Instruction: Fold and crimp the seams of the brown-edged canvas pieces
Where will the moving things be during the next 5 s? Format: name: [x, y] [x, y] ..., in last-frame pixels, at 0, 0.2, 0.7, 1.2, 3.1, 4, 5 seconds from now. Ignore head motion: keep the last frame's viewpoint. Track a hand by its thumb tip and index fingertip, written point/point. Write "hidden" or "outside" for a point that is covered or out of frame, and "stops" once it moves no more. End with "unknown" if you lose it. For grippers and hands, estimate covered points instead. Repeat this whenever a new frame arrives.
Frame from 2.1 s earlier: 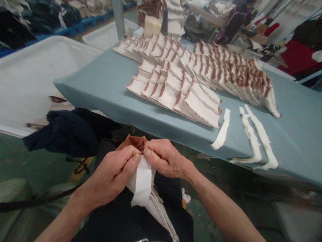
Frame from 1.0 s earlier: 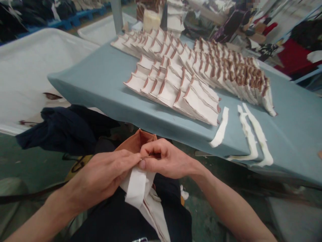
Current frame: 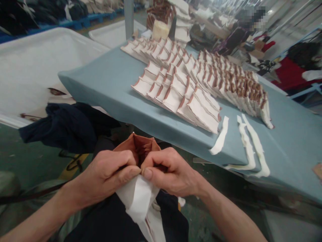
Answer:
brown-edged white canvas pouch: [141, 192] [142, 193] [146, 183] [147, 174] [139, 183] [161, 181] [155, 186]
left hand: [139, 163]/[127, 175] [139, 156]/[132, 166] [136, 146]/[131, 162] [154, 144]/[131, 158] unknown
right hand: [132, 181]/[149, 180] [138, 162]/[149, 171] [145, 161]/[155, 166] [146, 164]/[162, 160] [164, 150]/[167, 159] [162, 154]/[175, 153] [156, 156]/[170, 155]

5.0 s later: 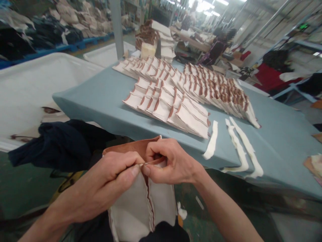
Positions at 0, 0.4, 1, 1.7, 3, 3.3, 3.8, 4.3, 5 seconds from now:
brown-edged white canvas pouch: [142, 198] [139, 202] [133, 192] [143, 200] [134, 208] [135, 205] [138, 203] [148, 203] [145, 204]
left hand: [138, 166]/[132, 186] [140, 167]/[127, 182] [138, 159]/[135, 173] [132, 170]/[138, 174] [135, 176]/[127, 187] [130, 187]/[116, 198] [120, 169]/[102, 184] [152, 180]/[136, 180] [138, 170]/[141, 179]
right hand: [143, 169]/[156, 166] [133, 163]/[153, 167] [130, 172]/[148, 159] [142, 163]/[152, 177] [144, 178]/[148, 187] [147, 184]/[156, 180] [165, 183]/[170, 182] [142, 182]/[152, 181] [151, 172]/[154, 176]

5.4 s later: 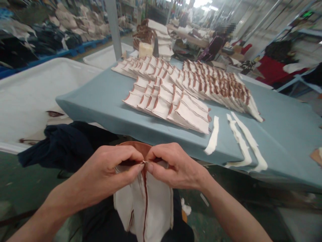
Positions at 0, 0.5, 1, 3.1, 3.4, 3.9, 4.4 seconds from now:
left hand: [139, 163]/[140, 172] [135, 165]/[138, 168] [132, 162]/[132, 171] unknown
right hand: [147, 166]/[152, 172] [140, 171]/[144, 172] [141, 171]/[146, 172] [147, 176]/[140, 181] [146, 177]/[142, 180] [142, 179]/[154, 177] [159, 170]/[164, 173]

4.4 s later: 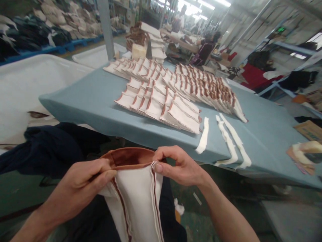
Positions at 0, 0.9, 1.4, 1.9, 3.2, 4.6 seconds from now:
brown-edged white canvas pouch: [135, 195] [130, 182] [123, 184] [124, 190] [120, 197] [121, 201]
left hand: [112, 169]/[103, 187] [130, 156]/[120, 170] [130, 159]/[123, 174] [129, 162]/[124, 178] [126, 166]/[116, 181] [120, 172]/[114, 184]
right hand: [149, 169]/[155, 173] [131, 156]/[136, 148] [122, 172]/[135, 160] [128, 168]/[135, 163] [118, 172]/[131, 170] [129, 166]/[132, 171]

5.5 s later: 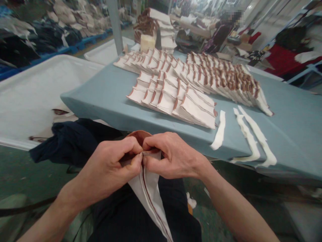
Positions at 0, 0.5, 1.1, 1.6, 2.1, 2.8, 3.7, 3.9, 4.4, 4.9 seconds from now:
brown-edged white canvas pouch: [146, 184] [149, 181] [150, 184] [151, 186] [152, 185] [164, 162] [163, 154] [171, 157] [184, 151] [184, 147]
left hand: [137, 155]/[136, 165] [140, 160]/[148, 164] [138, 164]/[153, 161] [147, 162]/[145, 172] [151, 162]/[145, 174] [155, 139]/[156, 151] [171, 155]/[170, 156] [184, 162]/[181, 168] [204, 149]/[197, 158] [203, 146]/[198, 151]
right hand: [146, 160]/[157, 159] [154, 161]/[158, 165] [146, 157]/[158, 164] [147, 160]/[163, 168] [153, 168]/[159, 167] [156, 142]/[160, 142] [175, 158]/[176, 160] [206, 147]/[208, 145] [214, 144]/[216, 138] [225, 135]/[221, 143]

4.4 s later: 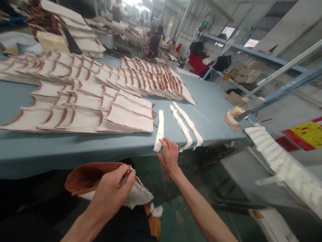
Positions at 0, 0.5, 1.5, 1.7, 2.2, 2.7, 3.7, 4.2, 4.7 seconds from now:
brown-edged white canvas pouch: [107, 185] [111, 177] [127, 173] stops
white fabric strip: [160, 130] [159, 130] [160, 127] [160, 127] [160, 127] [160, 128] [165, 120] [166, 106] [167, 92]
left hand: [133, 170]/[130, 182] [135, 164]/[132, 171] [154, 147]/[154, 145] [153, 147]/[154, 144] [152, 146]/[153, 145] [152, 148]/[153, 145] [152, 152]/[156, 142] stops
right hand: [158, 149]/[159, 141] [162, 138]/[162, 146] [157, 139]/[157, 145] [158, 139]/[159, 144] [157, 137]/[162, 142] [161, 131]/[164, 140] [168, 105]/[169, 105] unknown

